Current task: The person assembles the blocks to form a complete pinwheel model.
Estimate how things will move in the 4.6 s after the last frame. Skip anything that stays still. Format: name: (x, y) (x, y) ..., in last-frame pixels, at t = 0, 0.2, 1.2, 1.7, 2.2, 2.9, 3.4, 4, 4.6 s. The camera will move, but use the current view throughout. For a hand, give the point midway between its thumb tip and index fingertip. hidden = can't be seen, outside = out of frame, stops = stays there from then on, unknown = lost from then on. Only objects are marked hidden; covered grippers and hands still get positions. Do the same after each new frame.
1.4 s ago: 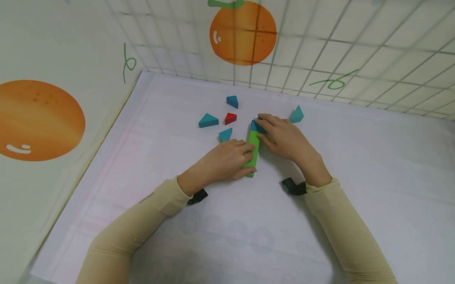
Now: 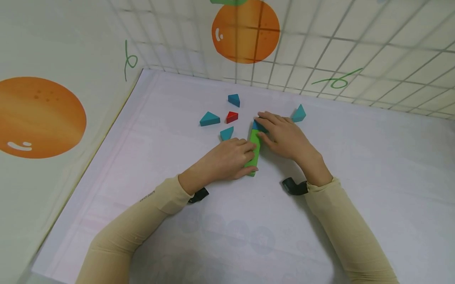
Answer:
large teal triangular block: (299, 114) (299, 114) (298, 114) (293, 111) (285, 109) (274, 105) (270, 105) (271, 103) (263, 106)
right hand: (255, 128) (255, 128) (296, 127) (291, 121) (285, 121) (275, 116) (270, 116) (268, 114) (259, 118)

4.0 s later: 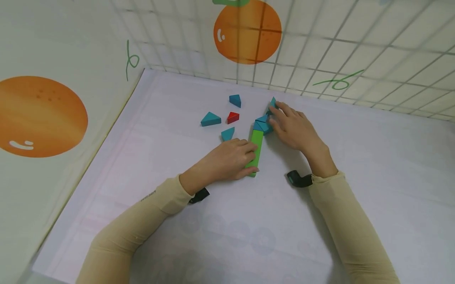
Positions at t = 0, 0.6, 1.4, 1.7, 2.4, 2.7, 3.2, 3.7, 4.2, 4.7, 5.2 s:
large teal triangular block: (272, 104) (264, 107) (259, 110) (259, 111) stops
small red triangular block: (233, 118) (233, 118) (233, 118) (233, 118) (233, 118) (233, 118) (233, 118) (234, 117) (237, 115) (244, 117) (251, 121)
left hand: (253, 165) (254, 164) (253, 165) (253, 165) (253, 164) (254, 163) (250, 156) (230, 116) (235, 115) (240, 119) (248, 122)
right hand: (269, 115) (260, 119) (258, 122) (258, 123) (257, 125) (256, 126) (257, 127) (255, 142) (252, 153) stops

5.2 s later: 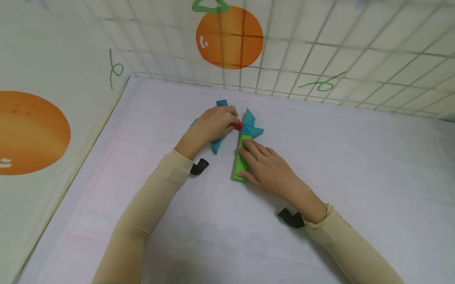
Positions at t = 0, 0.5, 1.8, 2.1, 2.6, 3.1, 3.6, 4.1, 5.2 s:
left hand: (235, 126) (232, 126) (233, 135) (234, 132) (236, 129) (237, 129) (238, 128) (238, 128) (196, 122)

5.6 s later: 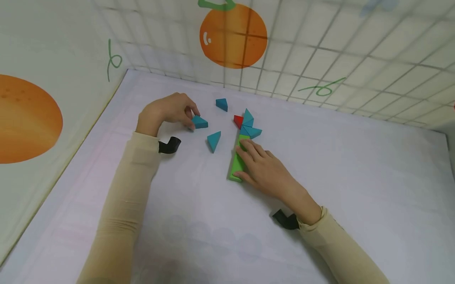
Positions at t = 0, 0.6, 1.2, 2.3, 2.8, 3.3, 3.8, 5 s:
large teal triangular block: (200, 122) (210, 122) (227, 123) (232, 121) stops
left hand: (195, 122) (206, 123) (223, 124) (225, 122) (225, 123) (227, 122) (215, 110) (215, 144)

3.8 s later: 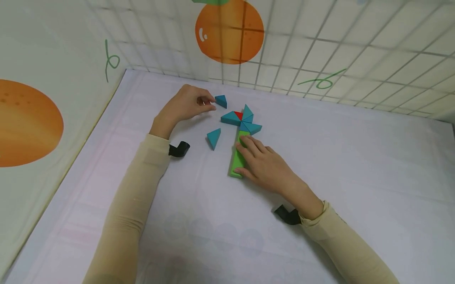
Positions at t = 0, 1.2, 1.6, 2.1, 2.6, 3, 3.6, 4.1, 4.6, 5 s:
large teal triangular block: (213, 138) (213, 139) (202, 120) (196, 106) stops
small blue triangular block: (221, 101) (221, 101) (221, 101) (221, 101) (224, 102) (223, 105) (212, 117) (209, 126) (222, 130) (222, 129)
left hand: (213, 108) (214, 141) (202, 123) (204, 104) (223, 106) (219, 104) (208, 118) (205, 127) (217, 132) (212, 131)

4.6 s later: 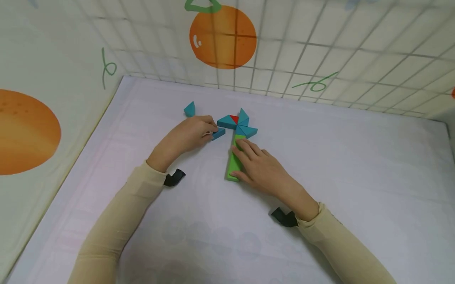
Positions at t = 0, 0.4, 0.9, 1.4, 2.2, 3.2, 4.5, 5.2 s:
large teal triangular block: (190, 110) (190, 110) (190, 110) (190, 110) (190, 110) (190, 110) (191, 113) (192, 119)
small blue triangular block: (218, 133) (217, 132) (224, 131) (226, 131) stops
left hand: (213, 136) (208, 135) (216, 141) (215, 139) (221, 138) (220, 137) (189, 119) (190, 128)

